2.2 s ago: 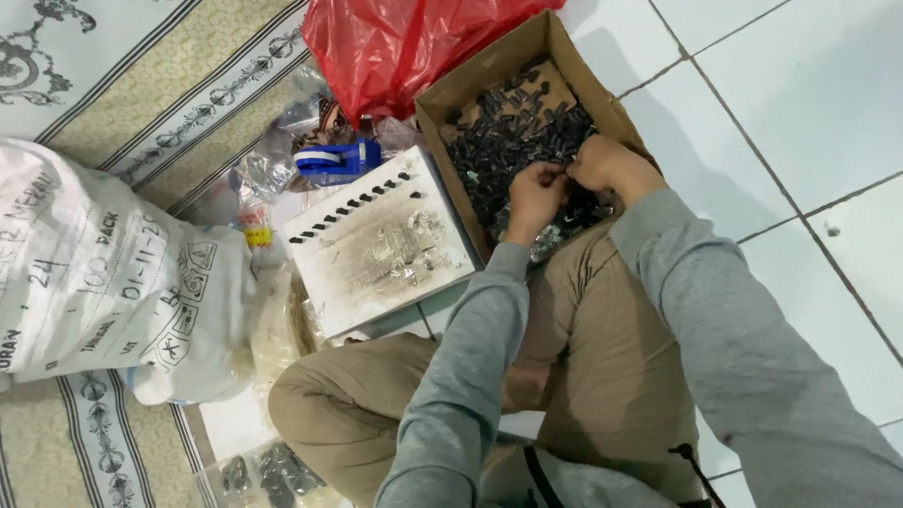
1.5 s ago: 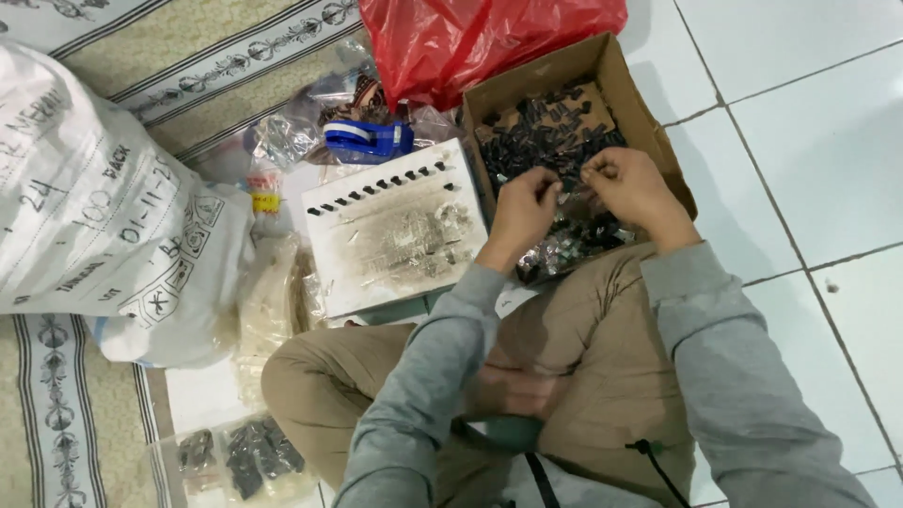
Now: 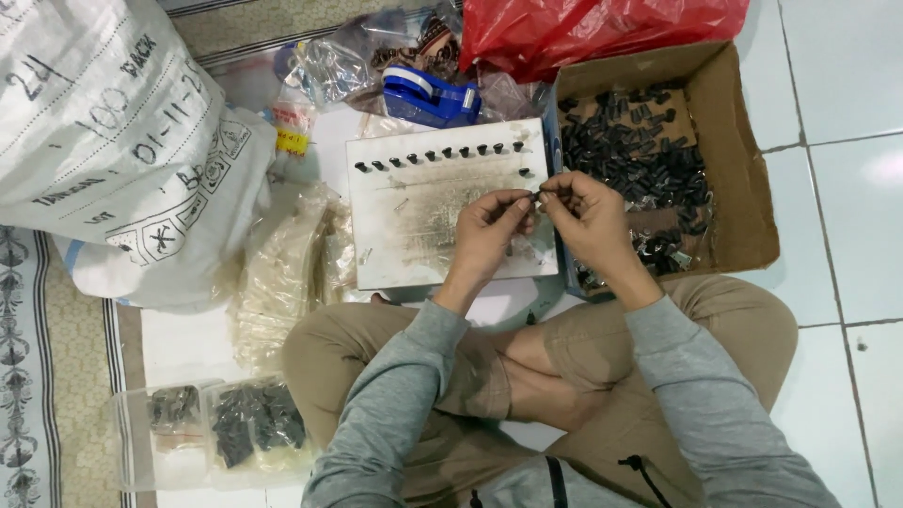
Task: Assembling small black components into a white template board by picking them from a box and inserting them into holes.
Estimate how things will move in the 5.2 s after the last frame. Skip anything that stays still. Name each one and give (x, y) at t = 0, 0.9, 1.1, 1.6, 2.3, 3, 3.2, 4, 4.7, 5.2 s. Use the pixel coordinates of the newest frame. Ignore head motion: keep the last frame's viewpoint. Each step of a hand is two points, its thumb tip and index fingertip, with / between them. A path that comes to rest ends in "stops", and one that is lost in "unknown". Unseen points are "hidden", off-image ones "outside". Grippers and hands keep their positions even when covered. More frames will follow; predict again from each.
small black plastic component: (538, 199) (537, 197) (539, 197) (541, 201) (522, 173) (500, 173) stops
left hand: (526, 201)/(529, 195) (527, 200)/(531, 191) (527, 200)/(530, 192) (533, 203)/(537, 193) (505, 209)/(491, 181) (506, 205)/(493, 175) (506, 203)/(492, 174) (593, 246)/(601, 241) (646, 231)/(646, 230) (666, 219)/(663, 205)
right hand: (547, 192)/(542, 187) (548, 197)/(544, 183) (544, 197)/(542, 189) (548, 204)/(545, 196) (529, 175)/(529, 167) (509, 178)/(507, 171) (509, 180)/(506, 168) (677, 219)/(683, 195) (662, 228)/(676, 223) (673, 214)/(672, 226)

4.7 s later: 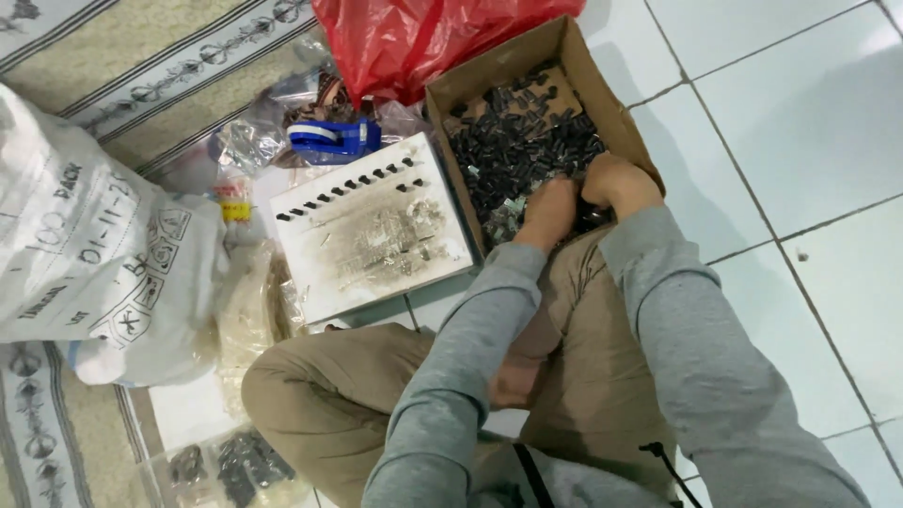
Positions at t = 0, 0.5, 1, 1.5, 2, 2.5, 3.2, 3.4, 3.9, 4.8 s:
small black plastic component: hidden hidden hidden (534, 154) (389, 205) (391, 203) (396, 208) stops
left hand: (563, 199)/(566, 198) (571, 183)/(568, 171) (558, 195)/(559, 194) (506, 180)/(509, 177) (375, 213)/(384, 200) (380, 210)/(385, 201) (380, 211)/(383, 201) (382, 211)/(387, 201) stops
right hand: (585, 191)/(602, 183) (583, 176)/(590, 188) (573, 182)/(582, 192) (537, 154)/(536, 154) (388, 205)/(384, 205) (395, 197)/(394, 200) (406, 207)/(403, 211) (399, 201)/(393, 203) (393, 205)/(389, 197) (399, 204)/(397, 198)

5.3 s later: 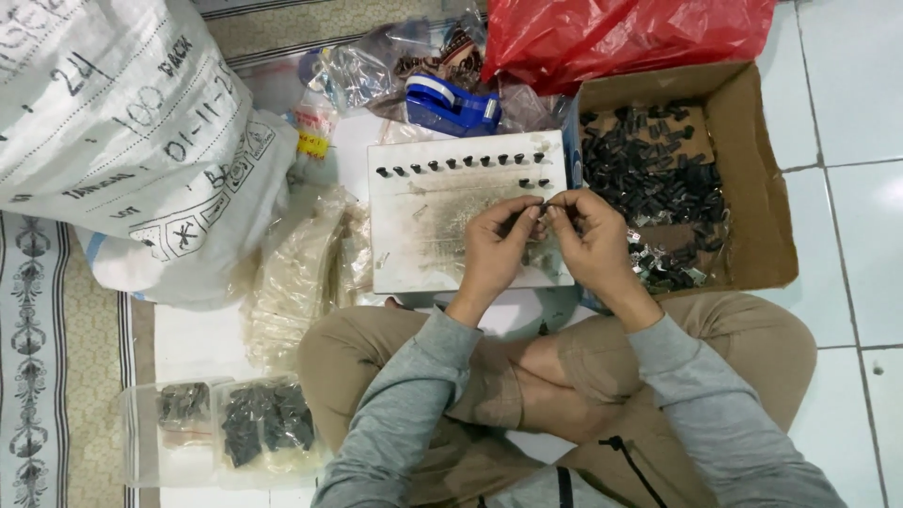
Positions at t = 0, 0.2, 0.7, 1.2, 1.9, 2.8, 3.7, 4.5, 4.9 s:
small black plastic component: (545, 207) (541, 210) (521, 185) (506, 182) stops
left hand: (534, 207)/(538, 197) (530, 214)/(534, 204) (508, 216)/(495, 188) (511, 215)/(498, 184) (510, 209)/(496, 182) (629, 267)/(637, 265) (637, 229)/(635, 218) (641, 237)/(644, 242) (637, 236)/(642, 240)
right hand: (553, 205)/(548, 205) (542, 221)/(539, 211) (522, 184)/(520, 181) (508, 188)/(510, 184) (504, 183)/(505, 176) (680, 262)/(687, 248) (658, 234)/(661, 235) stops

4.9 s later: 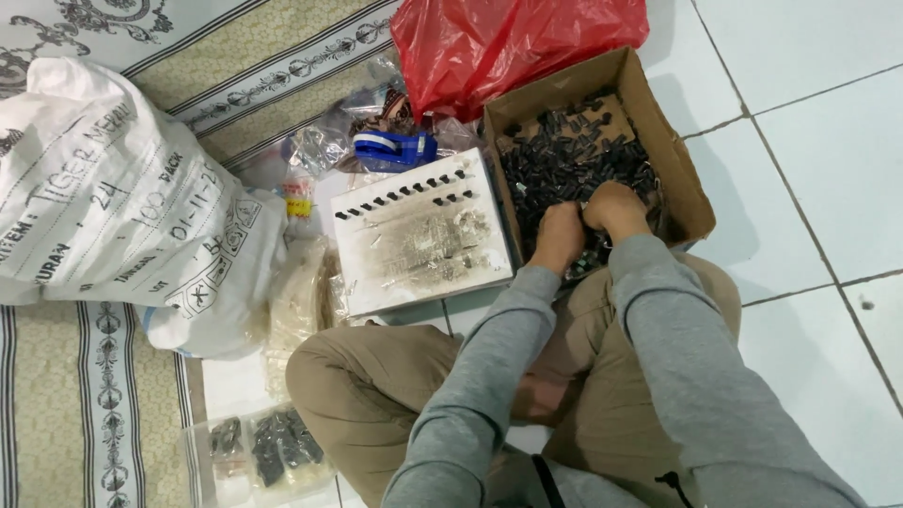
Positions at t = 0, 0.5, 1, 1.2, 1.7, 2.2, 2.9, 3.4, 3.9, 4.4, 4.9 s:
small black plastic component: hidden hidden (572, 169) (530, 173) (436, 196) (433, 198) (432, 197) (439, 200) (430, 195) (426, 204) (429, 204)
left hand: (570, 223)/(577, 225) (569, 216)/(571, 222) (515, 223)/(517, 214) (439, 226)/(444, 218) (401, 202)/(409, 195) (407, 202)/(410, 193) (404, 200)/(409, 192) (412, 201)/(416, 192) (410, 204)/(408, 189) (416, 209)/(413, 201) (423, 210)/(417, 201)
right hand: (593, 212)/(601, 221) (598, 205)/(602, 214) (571, 168)/(570, 170) (525, 177)/(525, 178) (427, 191)/(423, 196) (425, 193)/(423, 199) (425, 192)/(421, 192) (430, 196)/(430, 203) (418, 195)/(415, 193) (437, 251)/(441, 237) (433, 259)/(439, 237)

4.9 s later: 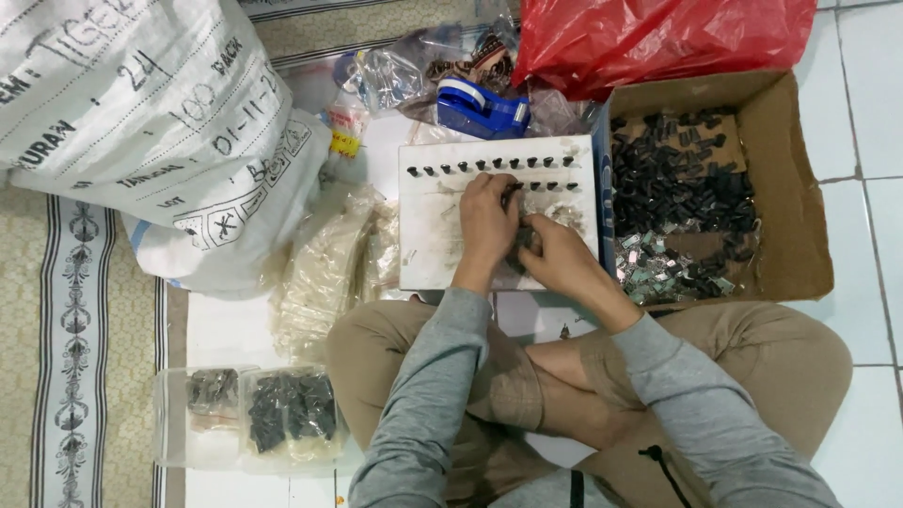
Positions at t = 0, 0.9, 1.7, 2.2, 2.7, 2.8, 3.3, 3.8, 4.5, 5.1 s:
left hand: (517, 194)/(514, 182) (514, 190)/(513, 178) (516, 188)/(512, 176) (516, 190)/(506, 168) (596, 232)/(608, 221) (636, 252)/(647, 240) (694, 248)/(694, 251) (717, 247)/(719, 244) (706, 229)/(701, 224) (714, 226)/(710, 220)
right hand: (518, 253)/(523, 227) (522, 254)/(523, 224) (525, 254)/(524, 222) (523, 254)/(523, 230) (611, 274)/(611, 266) (659, 264)/(656, 254) (719, 247)/(725, 242) (721, 240)/(723, 245) (736, 240)/(733, 249) (717, 216)/(713, 219)

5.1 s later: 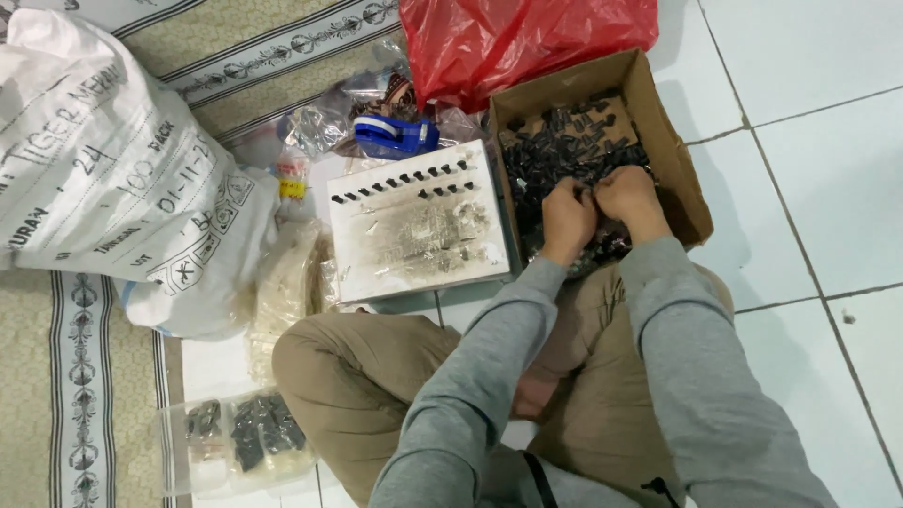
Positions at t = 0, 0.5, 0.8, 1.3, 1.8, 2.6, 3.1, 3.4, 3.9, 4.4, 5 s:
small black plastic component: hidden (546, 182) (486, 211) (471, 204) (458, 207) (457, 208) (461, 212) (456, 208) stops
left hand: (583, 192)/(584, 188) (511, 202)/(514, 196) (440, 230)/(444, 223) (443, 214)/(447, 206) (446, 215)/(450, 207) (445, 213)/(448, 205) (453, 215)/(455, 205) (448, 211)/(452, 203) (445, 210)/(449, 201) (451, 212)/(453, 206) (441, 212)/(444, 201)
right hand: (601, 185)/(606, 188) (549, 180)/(551, 175) (490, 218)/(488, 202) (472, 205)/(474, 195) (462, 206)/(462, 196) (463, 208)/(462, 200) (468, 215)/(464, 207) (464, 211)/(458, 203) (465, 208)/(465, 198) (459, 210)/(456, 204) (463, 216)/(462, 202)

